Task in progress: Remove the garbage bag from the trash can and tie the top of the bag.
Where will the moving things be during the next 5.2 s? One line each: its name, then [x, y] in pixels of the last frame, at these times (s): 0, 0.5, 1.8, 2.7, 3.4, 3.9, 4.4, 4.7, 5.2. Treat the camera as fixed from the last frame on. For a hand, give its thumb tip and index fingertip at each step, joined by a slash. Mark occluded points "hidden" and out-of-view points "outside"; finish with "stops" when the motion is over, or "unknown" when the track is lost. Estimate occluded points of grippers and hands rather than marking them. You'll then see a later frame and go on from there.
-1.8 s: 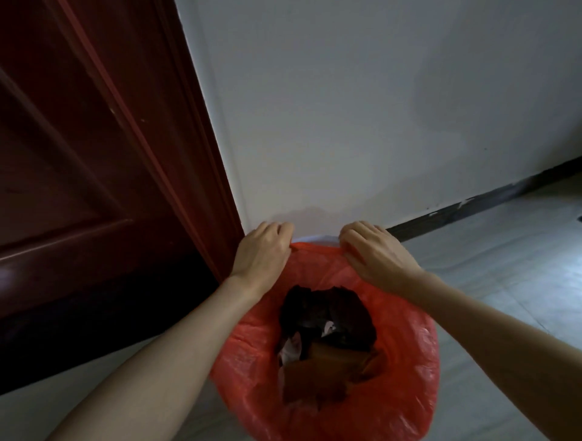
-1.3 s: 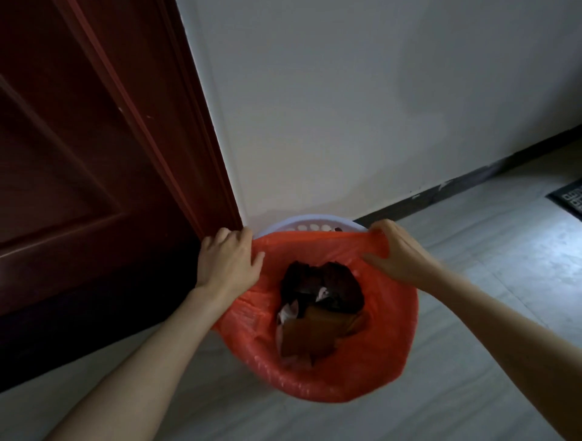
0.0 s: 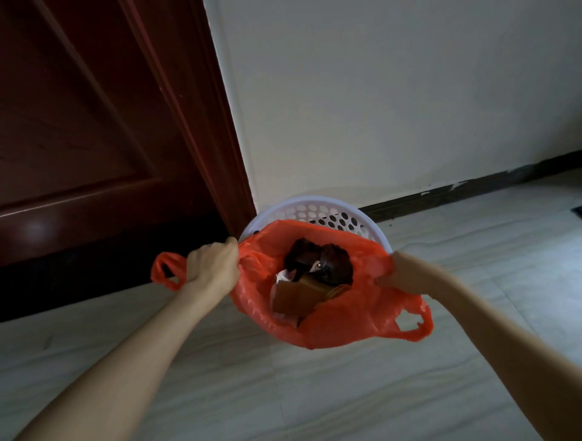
red plastic garbage bag: [314, 284] [322, 283] [318, 255] [85, 300] [98, 356] [94, 352] [85, 348] [115, 338] [159, 318]
left hand: [234, 253]/[228, 247] [241, 268]/[243, 274] [278, 215]/[279, 196] outside outside outside outside [62, 314]/outside [83, 238]/[103, 238]
right hand: [374, 279]/[384, 270] [371, 255]/[377, 257] [359, 175]/[353, 167] [140, 226]/[113, 208] [118, 239]/[100, 191] [107, 202]/[111, 191] [111, 186]/[111, 175] [124, 254]/[151, 193] [192, 219]/[186, 235]

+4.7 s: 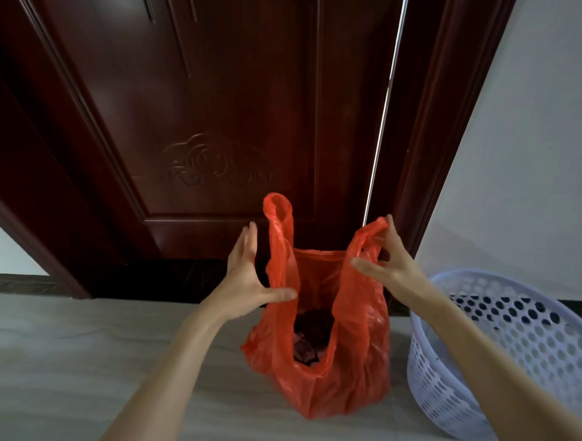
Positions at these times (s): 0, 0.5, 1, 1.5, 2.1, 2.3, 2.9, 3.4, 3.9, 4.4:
red plastic garbage bag: [320, 334] [331, 335] [324, 341] [329, 343] [321, 358] [324, 365] [329, 365] [327, 378] [335, 387] [336, 386]
left hand: [299, 295]/[254, 219] [294, 245]/[300, 251] [249, 288]/[245, 279] [218, 294]/[236, 287] [258, 298]/[268, 293] [259, 295]/[260, 281] [272, 288]/[282, 296] [291, 306]/[296, 317] [294, 318]/[307, 315] [300, 319]/[306, 322]
right hand: [347, 263]/[368, 223] [379, 254]/[373, 266] [389, 258]/[393, 252] [392, 274]/[385, 285] [367, 281]/[371, 285] [362, 311]/[359, 299] [354, 315]/[349, 315] [349, 297]/[343, 298] [352, 298]/[345, 313] [344, 315]/[339, 312]

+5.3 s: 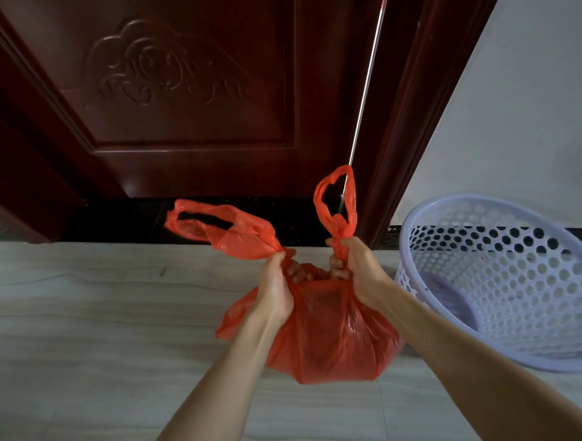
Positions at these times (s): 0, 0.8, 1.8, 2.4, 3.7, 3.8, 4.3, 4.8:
red plastic garbage bag: [323, 326] [325, 329] [325, 326] [327, 328] [300, 315] [296, 317] [298, 319] [284, 316]
left hand: [286, 252]/[294, 256] [306, 264]/[305, 262] [317, 279]/[312, 255] [301, 260]/[310, 266] [214, 282]/[221, 305] [211, 282]/[217, 306] [266, 274]/[264, 275] [290, 252]/[294, 264]
right hand: [336, 244]/[326, 240] [316, 254]/[313, 257] [326, 264]/[321, 269] [317, 271]/[308, 271] [352, 271]/[334, 265] [348, 273]/[329, 270] [340, 270]/[321, 264] [338, 287]/[320, 278]

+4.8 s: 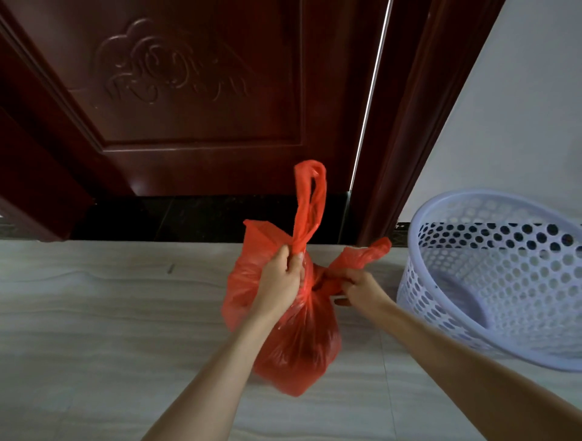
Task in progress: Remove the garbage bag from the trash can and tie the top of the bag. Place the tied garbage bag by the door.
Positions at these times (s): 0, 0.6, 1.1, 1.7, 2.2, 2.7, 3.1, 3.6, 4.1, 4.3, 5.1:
red plastic garbage bag: [291, 314] [305, 331] [329, 335] [301, 297] [306, 303] [296, 295] [297, 305] [299, 306] [310, 327] [305, 327] [293, 346]
left hand: [297, 250]/[301, 262] [304, 266]/[295, 283] [285, 273]/[305, 279] [268, 257]/[283, 257] [302, 288]/[307, 268] [296, 285]/[295, 257] [299, 297]/[297, 280] [284, 307]/[299, 296] [310, 313]/[299, 297] [309, 321]/[297, 302] [272, 320]/[272, 318]
right hand: [346, 284]/[327, 275] [338, 243]/[328, 238] [336, 264]/[327, 259] [321, 295]/[324, 295] [313, 302]/[296, 238] [327, 262]/[314, 255] [328, 266]/[313, 263] [332, 264]/[317, 269] [334, 266]/[319, 268] [343, 272]/[329, 274] [358, 274]/[349, 266]

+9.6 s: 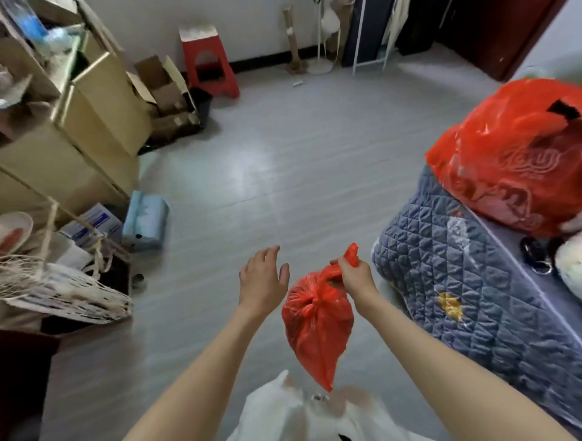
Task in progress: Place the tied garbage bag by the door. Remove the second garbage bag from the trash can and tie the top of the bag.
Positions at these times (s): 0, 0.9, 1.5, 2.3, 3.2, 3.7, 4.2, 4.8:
red plastic garbage bag: [317, 318] [399, 45] [460, 4] outside [561, 66] outside outside hidden
left hand: [284, 263]/[276, 244] [380, 48]/[377, 43] [446, 0]/outside outside outside outside outside outside
right hand: [340, 254]/[330, 265] [414, 41]/[409, 40] [481, 0]/outside outside [573, 68]/[568, 66] outside outside outside

